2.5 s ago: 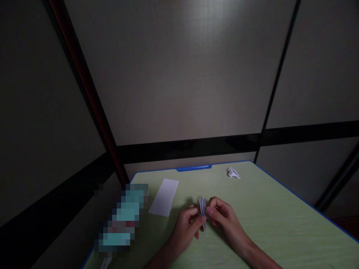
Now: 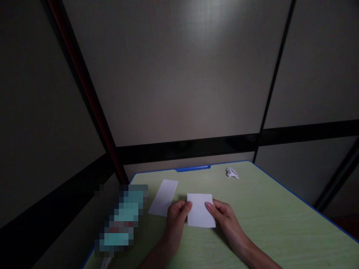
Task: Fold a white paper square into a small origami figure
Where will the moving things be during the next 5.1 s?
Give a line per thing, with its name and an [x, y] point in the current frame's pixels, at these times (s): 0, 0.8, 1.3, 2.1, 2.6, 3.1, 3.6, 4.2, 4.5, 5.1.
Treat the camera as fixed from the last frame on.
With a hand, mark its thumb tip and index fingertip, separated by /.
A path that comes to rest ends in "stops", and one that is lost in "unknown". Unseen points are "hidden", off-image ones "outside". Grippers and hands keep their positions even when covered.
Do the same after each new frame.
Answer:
white folded origami paper: [201, 210] [194, 204] [196, 205] [203, 216] [204, 218] [205, 218] [198, 205] [204, 229] [205, 219] [201, 223]
left hand: [192, 203]/[192, 214] [186, 200]/[188, 208] [190, 201]/[188, 212] [210, 227]/[201, 227] [211, 232]/[202, 224] [209, 225]/[205, 219] [186, 200]/[186, 201] [190, 204]/[189, 201] [196, 209]/[191, 196] [190, 206]/[195, 207]
right hand: [207, 204]/[204, 213] [204, 211]/[210, 221] [205, 213]/[215, 220] [211, 209]/[209, 220] [206, 222]/[209, 220] [206, 217]/[208, 218] [210, 209]/[214, 211] [207, 220]/[207, 214] [206, 209]/[209, 213] [206, 207]/[205, 205]

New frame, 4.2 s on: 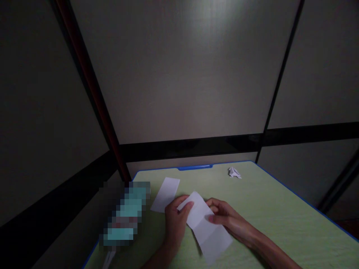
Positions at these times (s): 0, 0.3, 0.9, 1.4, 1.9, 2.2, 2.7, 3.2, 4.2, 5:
white folded origami paper: [205, 227] [207, 217] [203, 221] [200, 208] [203, 210] [203, 212] [207, 216] [207, 214] [210, 218] [210, 221]
left hand: [192, 202]/[191, 199] [198, 207]/[193, 194] [192, 205]/[197, 205] [198, 206]/[197, 207] [201, 208]/[201, 214] [203, 209]/[205, 211] [201, 214]/[211, 205] [199, 218]/[213, 208] [202, 210]/[207, 209] [210, 216]/[215, 226]
right hand: [209, 219]/[209, 212] [208, 208]/[211, 211] [208, 206]/[206, 204] [208, 205]/[209, 204] [208, 203]/[207, 211] [210, 201]/[206, 212] [212, 199]/[211, 209] [212, 198]/[212, 209] [212, 201]/[213, 210] [208, 202]/[209, 212]

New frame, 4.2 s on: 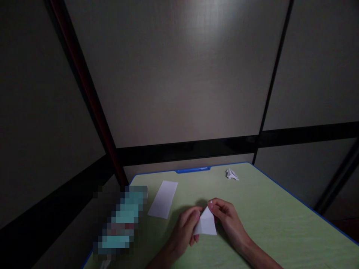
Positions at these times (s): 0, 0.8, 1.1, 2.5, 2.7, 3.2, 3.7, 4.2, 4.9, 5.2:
white folded origami paper: [207, 222] [207, 225] [207, 225] [212, 216] [212, 218] [210, 221] [210, 220] [212, 224] [207, 243] [217, 221]
left hand: [199, 213]/[205, 212] [208, 219]/[213, 230] [206, 220]/[211, 231] [202, 217]/[202, 237] [202, 222]/[200, 239] [207, 220]/[207, 238] [208, 222]/[207, 238] [209, 224]/[206, 241] [205, 221]/[201, 234] [207, 227]/[205, 240]
right hand: [209, 204]/[210, 214] [206, 205]/[206, 215] [205, 208]/[207, 218] [213, 200]/[215, 210] [211, 201]/[214, 210] [206, 204]/[209, 212] [204, 211]/[207, 219] [210, 203]/[213, 213] [205, 209]/[211, 224] [219, 196]/[223, 208]

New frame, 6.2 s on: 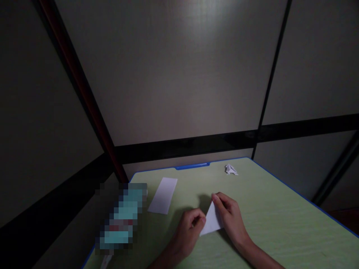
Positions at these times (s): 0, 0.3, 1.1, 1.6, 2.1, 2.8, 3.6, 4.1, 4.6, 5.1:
white folded origami paper: [212, 220] [225, 199] [199, 222] [185, 212] [201, 206] [199, 208] [198, 208] [197, 210] [200, 209] [202, 210]
left hand: [205, 218]/[205, 228] [200, 214]/[203, 221] [197, 205]/[192, 215] [176, 197]/[175, 210] [191, 200]/[189, 213] [198, 206]/[197, 217] [196, 202]/[196, 214] [195, 203]/[197, 207] [197, 205]/[198, 207] [199, 205]/[200, 212]
right hand: [212, 197]/[215, 209] [230, 186]/[228, 193] [200, 213]/[203, 226] [201, 215]/[204, 227] [213, 195]/[214, 205] [201, 206]/[204, 211] [202, 212]/[200, 214] [199, 218]/[195, 216] [199, 209]/[198, 219] [200, 206]/[205, 219]

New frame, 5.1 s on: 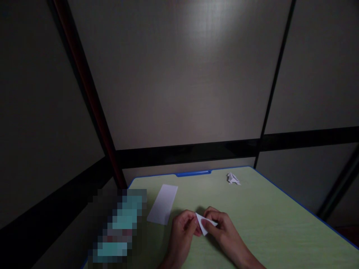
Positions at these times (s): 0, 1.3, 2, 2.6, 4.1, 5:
white folded origami paper: [204, 223] [208, 228] [202, 215] [203, 218] [203, 220] [203, 223]
left hand: [201, 218]/[201, 225] [204, 221]/[203, 228] [196, 214]/[195, 223] [196, 214]/[195, 223] [197, 215]/[197, 226] [202, 223]/[202, 236]
right hand: [202, 219]/[207, 233] [203, 223]/[209, 235] [199, 222]/[204, 218] [201, 221]/[203, 233] [206, 215]/[207, 230] [204, 225]/[204, 239]

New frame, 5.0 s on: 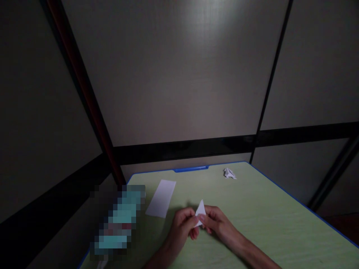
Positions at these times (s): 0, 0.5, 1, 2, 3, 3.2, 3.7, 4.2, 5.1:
white folded origami paper: [200, 214] [203, 217] [203, 210] [200, 233] [201, 232] [192, 211] [196, 211] [195, 209] [197, 213]
left hand: [199, 214]/[199, 226] [204, 218]/[206, 229] [203, 217]/[203, 227] [198, 214]/[191, 226] [196, 210]/[192, 223] [187, 202]/[186, 217] [193, 208]/[190, 223] [190, 204]/[184, 223] [190, 203]/[187, 220]
right hand: [200, 215]/[201, 228] [202, 209]/[198, 232] [203, 205]/[207, 224] [198, 221]/[200, 236] [199, 217]/[200, 233] [198, 214]/[199, 228] [203, 209]/[207, 222] [202, 206]/[206, 219] [201, 210]/[201, 218]

